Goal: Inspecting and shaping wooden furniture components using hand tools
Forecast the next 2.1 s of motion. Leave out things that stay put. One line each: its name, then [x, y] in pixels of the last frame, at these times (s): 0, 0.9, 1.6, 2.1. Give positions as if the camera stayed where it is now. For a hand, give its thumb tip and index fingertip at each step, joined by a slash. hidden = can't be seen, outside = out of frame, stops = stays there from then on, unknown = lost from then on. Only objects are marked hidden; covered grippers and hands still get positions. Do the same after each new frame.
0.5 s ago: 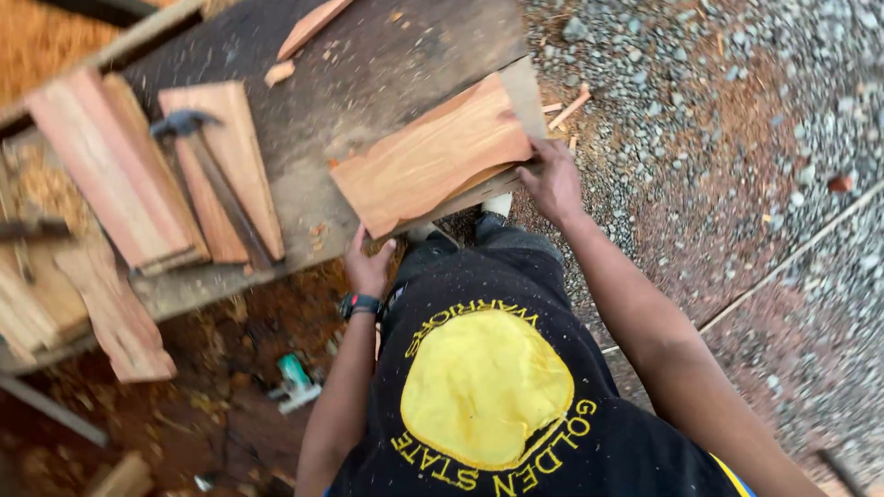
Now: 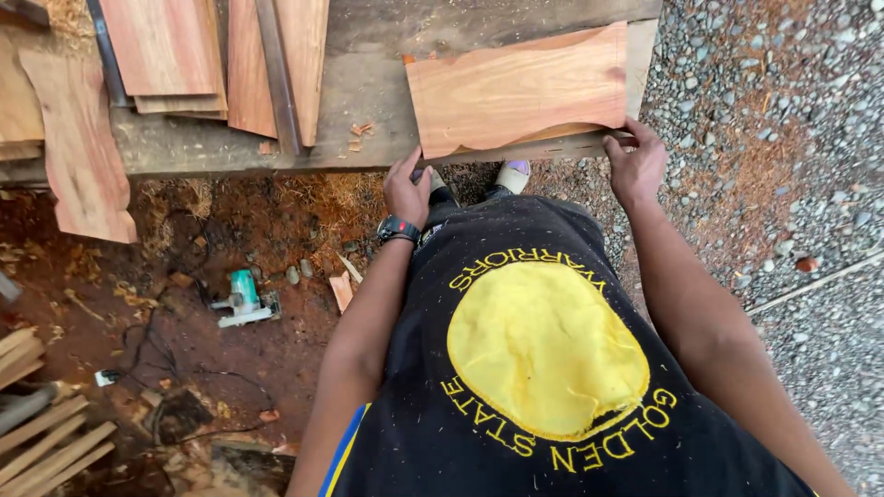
left hand: [431, 169]/[420, 141] [428, 163]/[421, 138] [442, 148]/[414, 122] [373, 186]/[362, 185]
right hand: [604, 141]/[623, 117] [606, 148]/[624, 114] [614, 111]/[638, 93] [607, 38]/[624, 10]

